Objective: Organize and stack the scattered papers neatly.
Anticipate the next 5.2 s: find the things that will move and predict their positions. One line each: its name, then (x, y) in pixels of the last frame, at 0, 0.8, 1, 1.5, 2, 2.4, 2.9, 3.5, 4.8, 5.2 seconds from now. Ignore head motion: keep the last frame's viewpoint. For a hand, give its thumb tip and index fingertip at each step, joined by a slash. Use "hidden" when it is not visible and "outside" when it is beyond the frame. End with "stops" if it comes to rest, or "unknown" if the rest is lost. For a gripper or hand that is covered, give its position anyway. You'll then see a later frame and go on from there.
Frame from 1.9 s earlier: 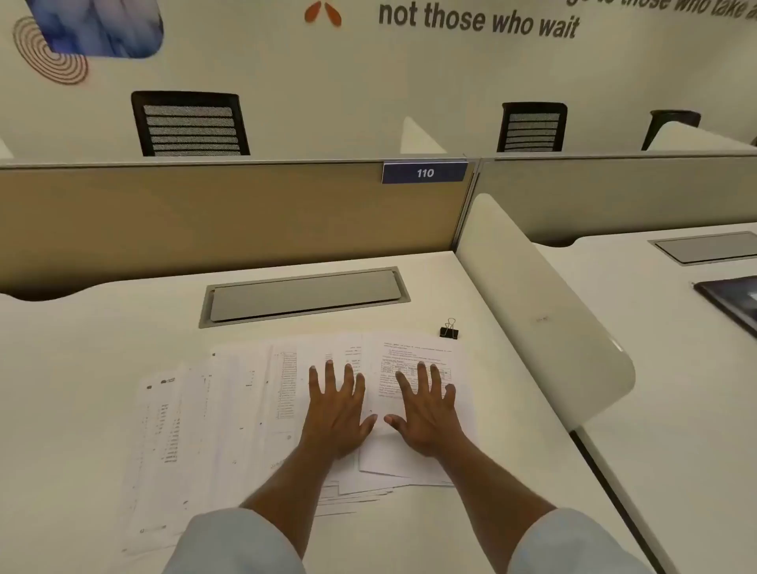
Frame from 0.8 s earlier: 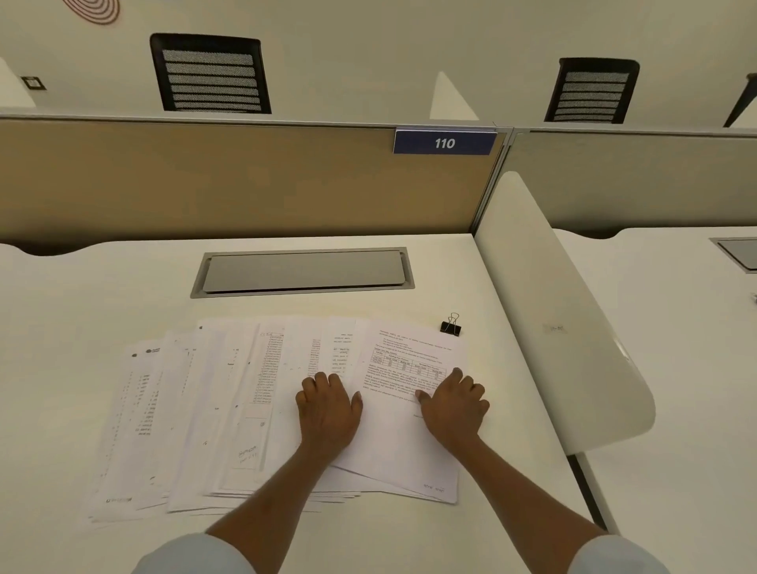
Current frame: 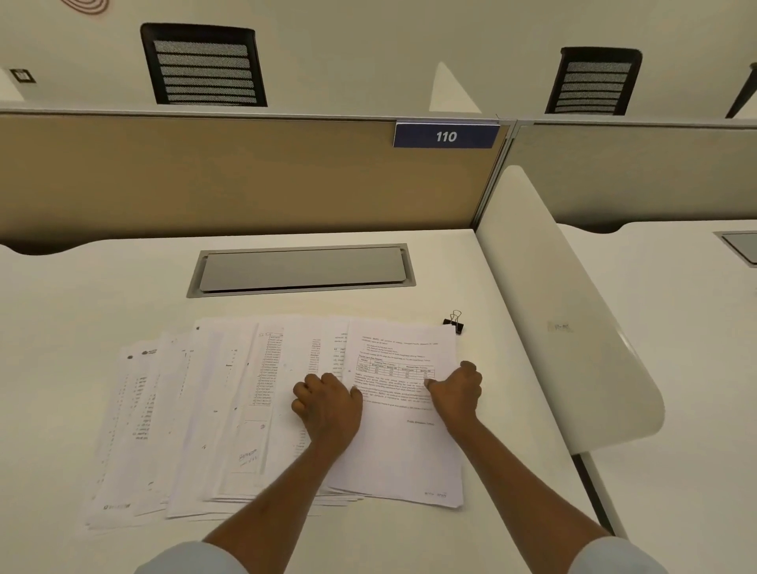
stack of white printed papers: (396, 408) (392, 408) (386, 411) (380, 414) (369, 409) (364, 413) (356, 414) (349, 415) (336, 416) (328, 418)
left hand: (354, 387)/(332, 393) (347, 381)/(325, 378) (349, 380)/(324, 370) (344, 378)/(330, 373) (325, 382)/(313, 381) (327, 378)/(305, 373) (312, 387)/(301, 384) (314, 385)/(283, 371) (299, 381)/(275, 377) (292, 382)/(266, 372)
right hand: (425, 382)/(460, 370) (433, 381)/(435, 377) (429, 381)/(435, 377) (423, 382)/(432, 371) (410, 378)/(408, 367) (413, 382)/(415, 377) (396, 381)/(400, 372) (393, 384)/(401, 368) (380, 384)/(382, 377) (376, 386)/(375, 379)

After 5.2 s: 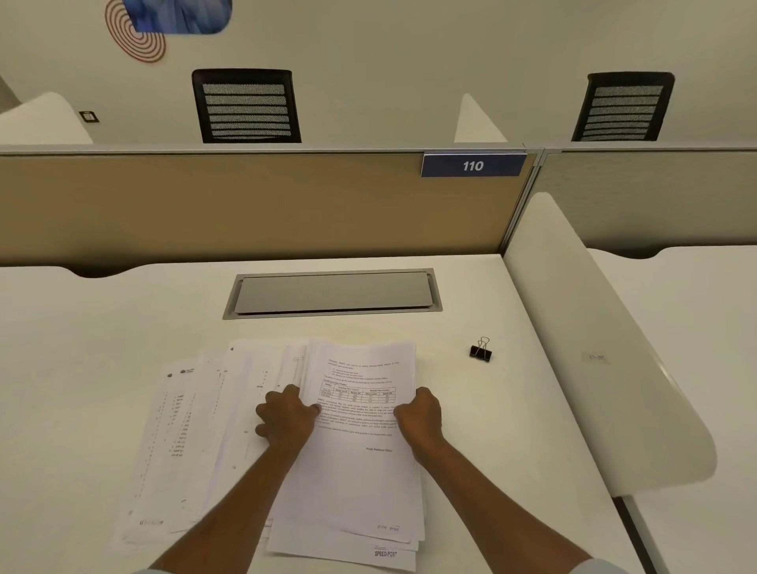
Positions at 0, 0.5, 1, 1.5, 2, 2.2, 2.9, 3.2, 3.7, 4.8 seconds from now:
stack of white printed papers: (354, 444) (353, 445) (355, 446) (351, 448) (348, 450) (345, 448) (338, 448) (335, 448) (328, 447) (337, 438)
left hand: (319, 405)/(294, 394) (322, 404)/(300, 393) (329, 417)/(323, 393) (320, 413)/(296, 385) (327, 423)/(325, 403) (318, 404)/(303, 408) (301, 399)/(286, 398) (298, 405)/(283, 405) (297, 405)/(259, 401) (312, 422)/(312, 396)
right hand: (403, 413)/(401, 406) (400, 414)/(408, 396) (399, 417)/(397, 403) (399, 420)/(397, 406) (387, 424)/(384, 405) (390, 418)/(389, 403) (383, 420)/(380, 403) (387, 415)/(390, 404) (384, 421)/(383, 407) (386, 416)/(388, 400)

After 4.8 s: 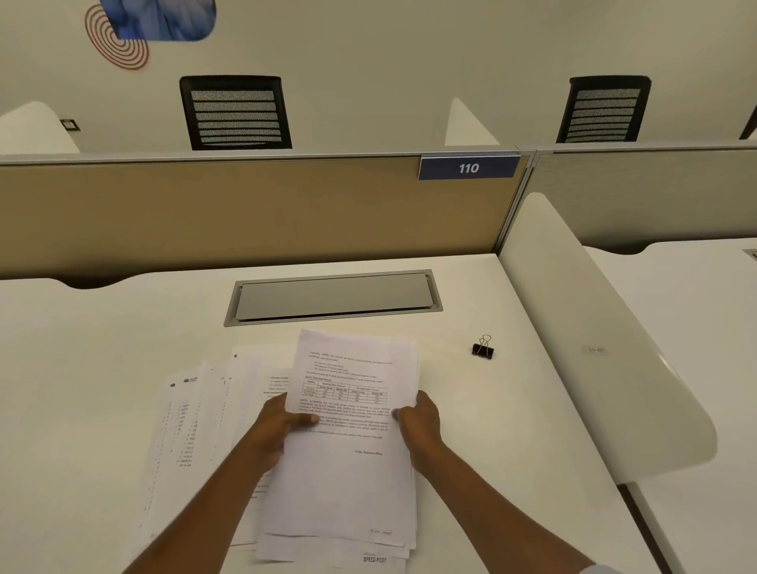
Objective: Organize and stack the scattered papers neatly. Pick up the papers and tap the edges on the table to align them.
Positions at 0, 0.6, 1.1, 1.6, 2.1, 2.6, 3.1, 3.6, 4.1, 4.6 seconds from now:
stack of white printed papers: (348, 440) (369, 408) (402, 362) (406, 371) (406, 370) (408, 363) stops
left hand: (323, 425)/(321, 400) (343, 402)/(336, 372) (368, 356)/(356, 341) (377, 378)/(367, 359) (383, 379)/(368, 359) (382, 369)/(370, 354) (375, 326)/(360, 322) (357, 273)/(343, 295) (352, 285)/(338, 295) (386, 357)/(376, 345)
right hand: (396, 416)/(396, 400) (410, 389)/(414, 369) (443, 358)/(453, 342) (445, 389)/(450, 378) (441, 394)/(447, 380) (439, 388)/(448, 372) (442, 395)/(451, 378) stops

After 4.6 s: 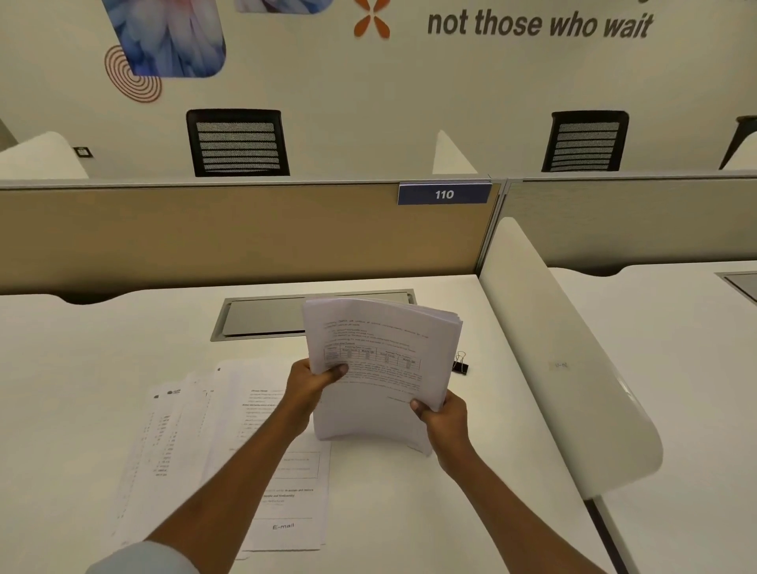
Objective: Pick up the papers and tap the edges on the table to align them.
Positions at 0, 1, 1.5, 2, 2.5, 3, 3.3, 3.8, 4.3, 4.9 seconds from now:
stack of white printed papers: (378, 373) (352, 421) (321, 449) (312, 446) (316, 451) (310, 452) (308, 453) (305, 453) (298, 454) (292, 443)
left hand: (354, 368)/(347, 357) (321, 397)/(303, 399) (267, 421)/(264, 432) (239, 429)/(221, 426) (240, 441)/(228, 447) (250, 432)/(237, 435) (243, 431)/(244, 428) (248, 428)/(245, 432) (245, 406)/(249, 430) (256, 430)/(249, 416)
right hand: (411, 404)/(415, 387) (392, 434)/(388, 416) (360, 465)/(356, 443) (346, 459)/(345, 439) (349, 462)/(349, 443) (346, 462)/(345, 442) (345, 462)/(344, 443) (346, 459)/(346, 447) (341, 453)/(341, 443) (319, 432)/(340, 425)

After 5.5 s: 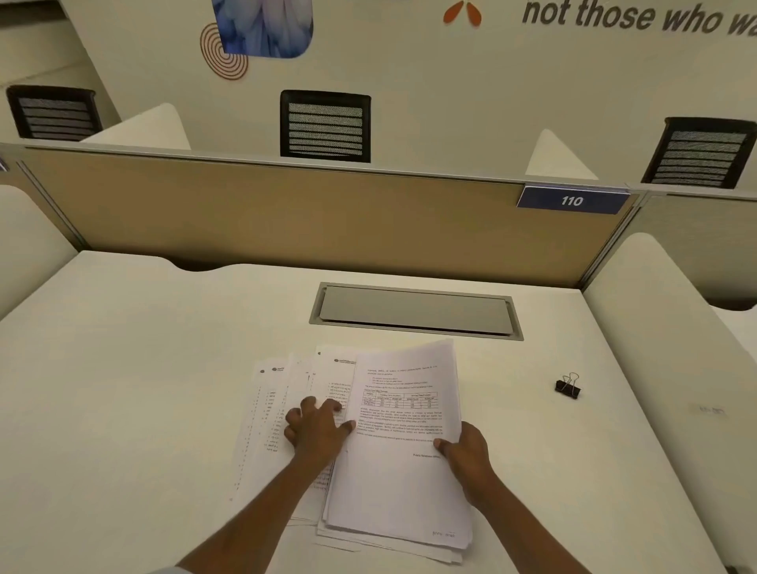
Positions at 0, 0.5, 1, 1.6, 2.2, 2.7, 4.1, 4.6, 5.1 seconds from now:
stack of white printed papers: (399, 445) (391, 445) (382, 447) (379, 444) (388, 425) (390, 439) (381, 453) (373, 454) (358, 453)
left hand: (354, 419)/(339, 406) (321, 410)/(303, 413) (320, 410)/(320, 409) (349, 414)/(347, 402) (358, 411)/(348, 387) (323, 405)/(316, 412) (314, 404)/(308, 412) (338, 395)/(325, 415) (322, 422)/(312, 411)
right hand: (439, 445)/(437, 427) (432, 442)/(429, 422) (426, 444)/(424, 434) (417, 439)/(419, 431) (418, 429)/(423, 409) (424, 437)/(423, 415) (418, 450)/(413, 437) (408, 446)/(409, 429) (399, 439)/(402, 434)

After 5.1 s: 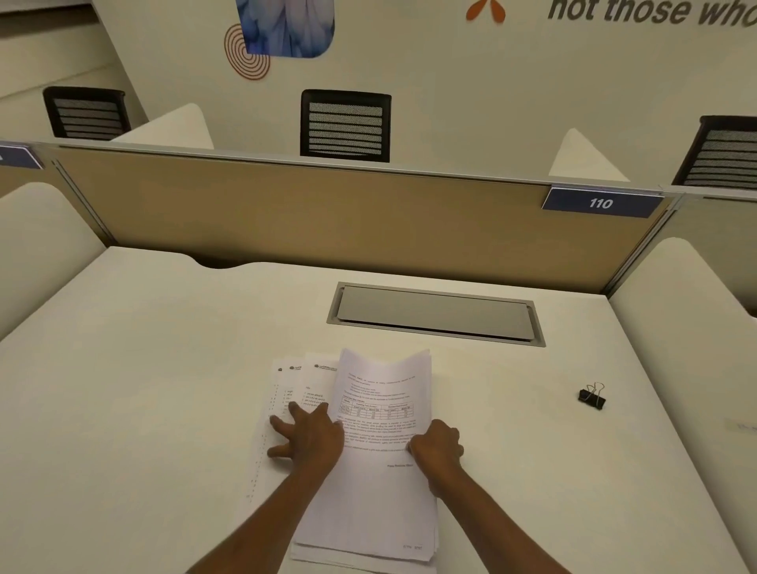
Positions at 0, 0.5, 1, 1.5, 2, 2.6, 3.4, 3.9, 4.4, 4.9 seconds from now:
stack of white printed papers: (374, 456) (367, 457) (367, 453) (371, 448) (370, 442) (379, 438) (365, 449) (359, 449) (351, 449) (363, 426)
left hand: (338, 423)/(329, 411) (326, 418)/(316, 421) (335, 421)/(323, 413) (337, 424)/(337, 399) (340, 429)/(336, 399) (314, 401)/(299, 412) (304, 416)/(281, 421) (294, 418)/(291, 415) (324, 410)/(317, 418) (333, 408)/(326, 381)
right hand: (416, 444)/(418, 439) (410, 450)/(409, 441) (414, 449)/(418, 437) (411, 444)/(418, 432) (401, 430)/(415, 405) (418, 440)/(420, 415) (411, 442)/(413, 427) (403, 442)/(407, 428) (388, 437)/(393, 423) (403, 413)/(409, 398)

